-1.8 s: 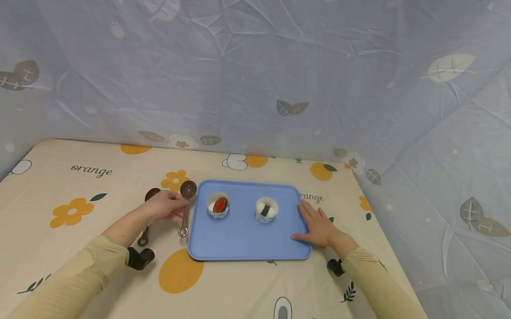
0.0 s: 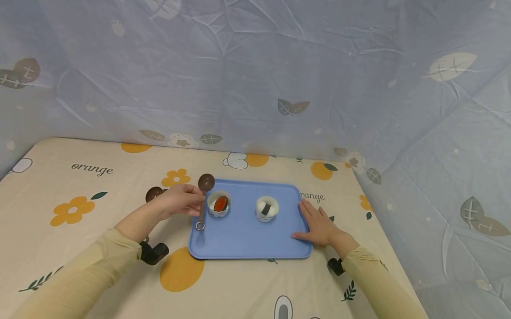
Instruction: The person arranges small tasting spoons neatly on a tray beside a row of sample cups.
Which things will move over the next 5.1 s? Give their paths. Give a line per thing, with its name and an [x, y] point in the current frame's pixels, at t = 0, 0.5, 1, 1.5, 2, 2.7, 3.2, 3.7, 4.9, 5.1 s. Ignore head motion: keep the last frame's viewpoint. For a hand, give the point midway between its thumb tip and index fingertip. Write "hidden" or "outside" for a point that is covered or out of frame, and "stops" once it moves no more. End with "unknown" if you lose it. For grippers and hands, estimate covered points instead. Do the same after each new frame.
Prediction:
brown plastic spoon: [204, 199] [210, 198] [218, 199] [225, 200] [233, 203] [239, 209] [243, 214] [243, 216] [242, 225] [240, 224]
left hand: [199, 198] [206, 198] [213, 197] [220, 199] [227, 203] [232, 208] [236, 212] [236, 217] [234, 221] [233, 221]

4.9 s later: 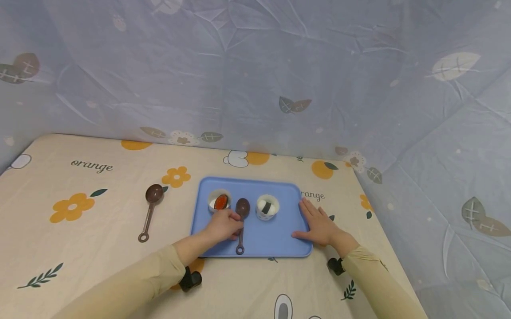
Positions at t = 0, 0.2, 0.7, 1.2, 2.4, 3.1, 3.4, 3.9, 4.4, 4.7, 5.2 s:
left hand: [235, 220] [233, 219] [218, 203] [200, 195] [155, 191] [139, 197] [141, 201] [148, 207] [146, 208] [148, 206] [155, 203]

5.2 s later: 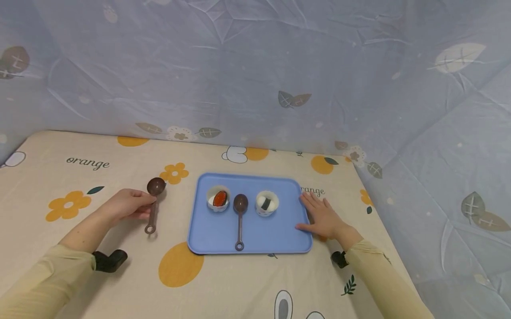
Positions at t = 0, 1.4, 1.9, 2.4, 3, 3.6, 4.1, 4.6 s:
brown plastic spoon: [154, 203] [171, 193] [178, 193] [188, 192] [199, 191] [211, 193] [228, 194] [248, 195]
left hand: [153, 200] [170, 191] [176, 190] [186, 189] [196, 191] [206, 192] [223, 195] [241, 195]

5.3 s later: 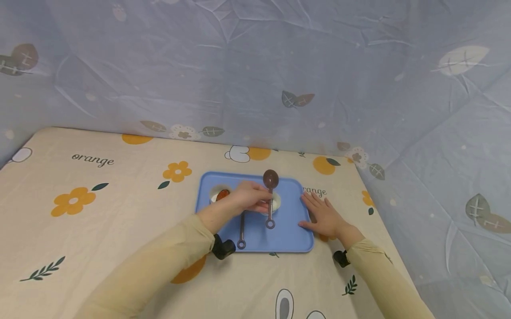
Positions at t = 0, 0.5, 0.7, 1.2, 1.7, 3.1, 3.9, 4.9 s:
brown plastic spoon: [271, 196] [282, 200] [286, 203] [296, 208] [295, 211] [292, 221] stops
left hand: [263, 196] [274, 199] [278, 202] [287, 208] [286, 211] [281, 221] [280, 220] unknown

